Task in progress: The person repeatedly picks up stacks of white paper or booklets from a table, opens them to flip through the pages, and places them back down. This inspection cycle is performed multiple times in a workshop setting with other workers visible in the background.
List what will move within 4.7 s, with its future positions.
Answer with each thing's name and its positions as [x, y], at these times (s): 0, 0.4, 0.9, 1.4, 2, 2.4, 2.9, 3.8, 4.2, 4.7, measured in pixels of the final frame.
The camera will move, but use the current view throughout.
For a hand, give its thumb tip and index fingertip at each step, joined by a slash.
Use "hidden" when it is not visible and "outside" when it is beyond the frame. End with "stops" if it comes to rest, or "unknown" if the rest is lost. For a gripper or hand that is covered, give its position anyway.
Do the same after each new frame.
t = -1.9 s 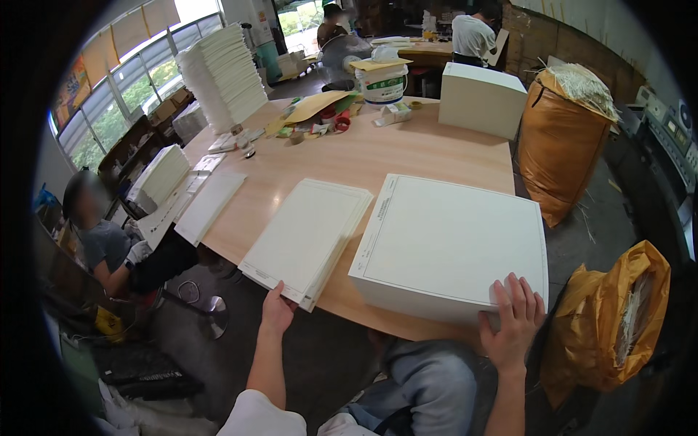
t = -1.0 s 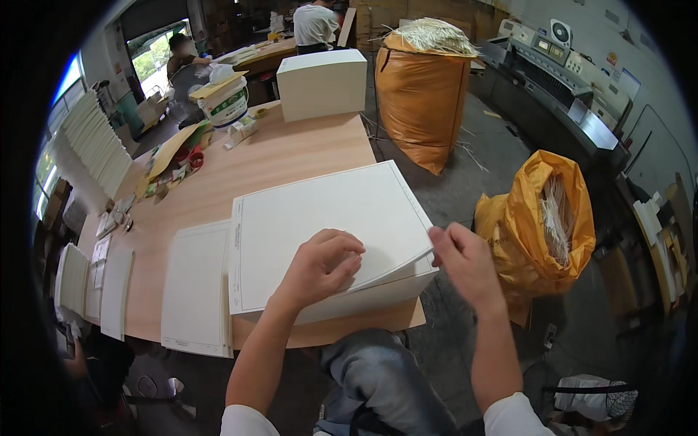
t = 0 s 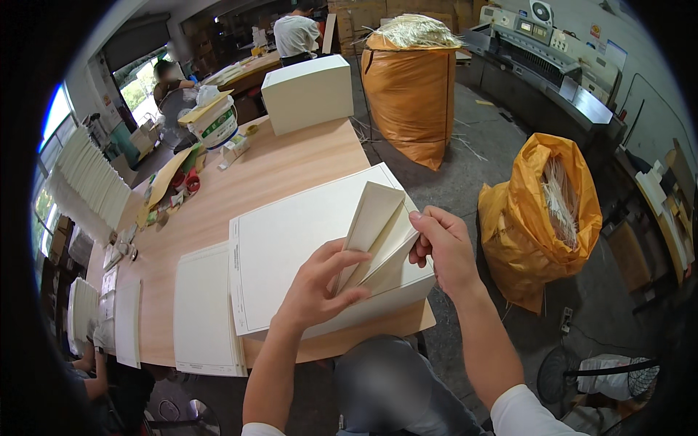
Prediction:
thin batch of white printed sheets: [311, 242] [309, 241] [309, 240] [313, 239] [320, 244] [338, 263] [240, 270] [208, 301] [202, 305] [202, 305]
left hand: [367, 289]/[369, 255] [359, 270]/[355, 241] [358, 273]/[359, 246] [365, 293]/[367, 255] [224, 323]/[224, 316] [258, 352]/[263, 347] [223, 366]/[218, 346] [210, 349]/[217, 343] [197, 330]/[203, 330] [353, 271]/[353, 266]
right hand: [413, 211]/[423, 239] [409, 214]/[420, 243] [408, 217]/[420, 245] [416, 256]/[426, 259] [370, 309]/[373, 295] [375, 307]/[377, 285] [382, 298]/[380, 273] [386, 297]/[384, 271] [451, 255]/[448, 248] [434, 260]/[456, 267]

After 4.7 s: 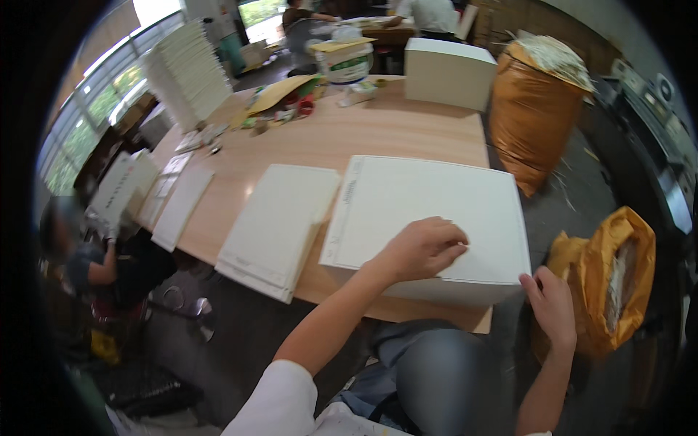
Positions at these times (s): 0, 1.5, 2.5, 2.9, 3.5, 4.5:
thin batch of white printed sheets: [428, 216] [438, 209] [442, 208] [439, 205] [444, 230] [260, 194]
left hand: [460, 251]/[461, 246] [455, 275]/[468, 242] [455, 277]/[479, 244] [450, 281]/[483, 259] [343, 286]/[346, 279] [242, 266]/[244, 252]
right hand: [524, 274]/[536, 290] [537, 217]/[533, 244] [536, 221]/[535, 247] [467, 288]/[478, 275] [455, 290]/[466, 276] [463, 283]/[476, 260]

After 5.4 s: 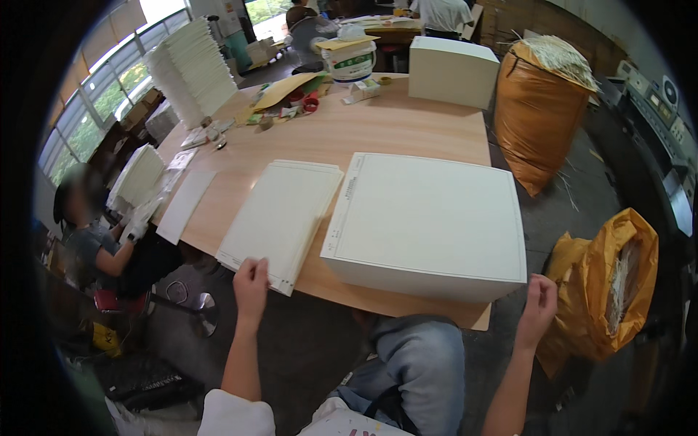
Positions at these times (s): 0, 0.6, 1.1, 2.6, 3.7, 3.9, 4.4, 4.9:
thin batch of white printed sheets: hidden [435, 209] [441, 207] [436, 209] [450, 213] [436, 217] [434, 238] [296, 174]
left hand: [267, 261]/[268, 273] [453, 249]/[452, 241] [457, 277]/[467, 237] [453, 255]/[473, 229] [370, 252]/[393, 223] [299, 249]/[309, 233] [334, 276]/[350, 271] [244, 257]/[250, 237]
right hand: [528, 280]/[529, 281] [511, 240]/[520, 262] [529, 219]/[527, 247] [527, 221]/[523, 248] [449, 288]/[459, 271] [446, 286]/[457, 277] [446, 288]/[455, 279] [462, 283]/[471, 261]

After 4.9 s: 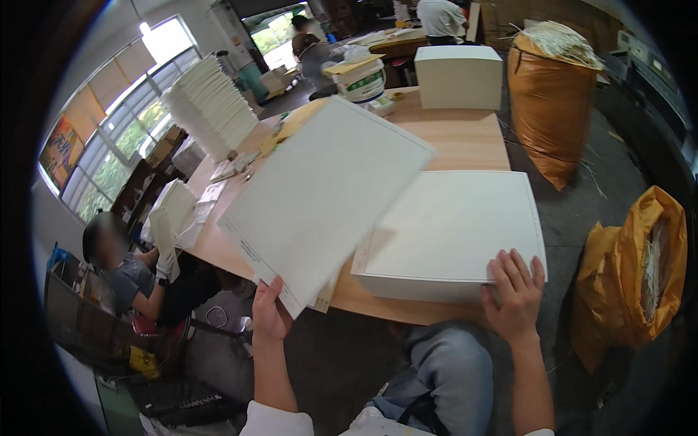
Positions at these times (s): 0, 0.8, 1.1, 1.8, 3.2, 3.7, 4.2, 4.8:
loose pile of white printed sheets: [325, 294] [325, 294] [325, 294] [312, 234] [230, 231] stops
thin batch of white printed sheets: [322, 196] [309, 234] [313, 232] [312, 232] [227, 228] stops
left hand: [279, 276]/[283, 259] [290, 276]/[303, 281] [304, 261]/[299, 260] [346, 246]/[342, 221] [303, 243]/[292, 234] [308, 255]/[296, 243] [311, 262]/[300, 250] [311, 287]/[301, 275]
right hand: [489, 286]/[495, 264] [509, 288]/[514, 265] [540, 316]/[541, 310] [519, 318]/[516, 317] [533, 314]/[528, 316] [522, 314]/[517, 316] [519, 316]/[519, 317] [510, 340]/[494, 346]

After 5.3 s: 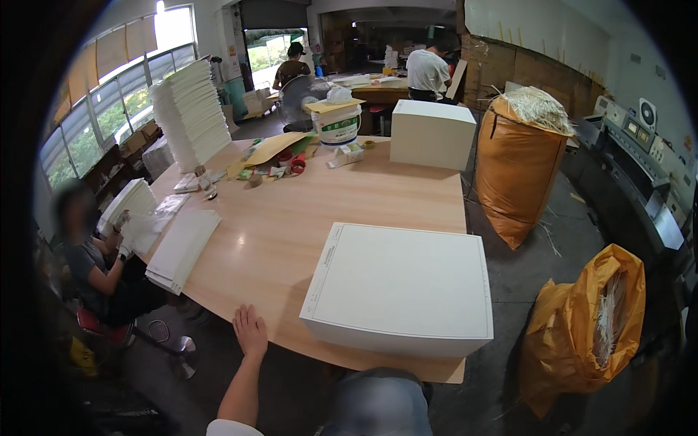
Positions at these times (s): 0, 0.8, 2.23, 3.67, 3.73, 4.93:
left hand: [260, 319]/[250, 306] [261, 320]/[252, 307] [304, 305]/[306, 285] [427, 313]/[437, 303] [424, 311]/[434, 301] [427, 331]/[438, 298]
right hand: [436, 399]/[429, 409] [436, 402]/[430, 413] [499, 327]/[484, 311] [478, 300]/[489, 319] [487, 296]/[491, 317] [495, 279]/[494, 305]

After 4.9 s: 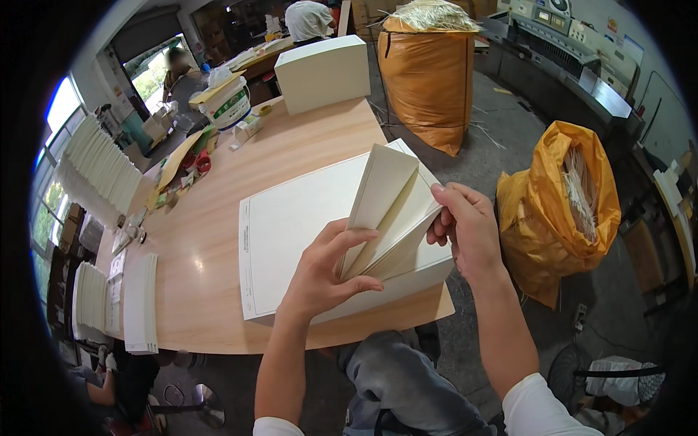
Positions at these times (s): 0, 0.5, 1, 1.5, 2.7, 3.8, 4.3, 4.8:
thin batch of white printed sheets: [325, 223] [326, 221] [326, 220] [332, 216] [343, 259] [221, 296] [213, 302] [213, 302]
thin batch of white printed sheets: hidden hidden hidden hidden hidden hidden [317, 235] [329, 227]
left hand: [381, 277]/[375, 234] [369, 257]/[374, 232] [376, 269]/[371, 232] [374, 274]/[372, 238] [276, 337]/[293, 320] [220, 347]/[229, 340] [280, 278]/[283, 277] [371, 253]/[370, 249]
right hand: [434, 185]/[447, 217] [433, 184]/[441, 217] [432, 189]/[439, 221] [433, 238]/[444, 242] [391, 296]/[393, 272] [395, 284]/[398, 254] [469, 238]/[464, 237] [454, 220]/[474, 239]

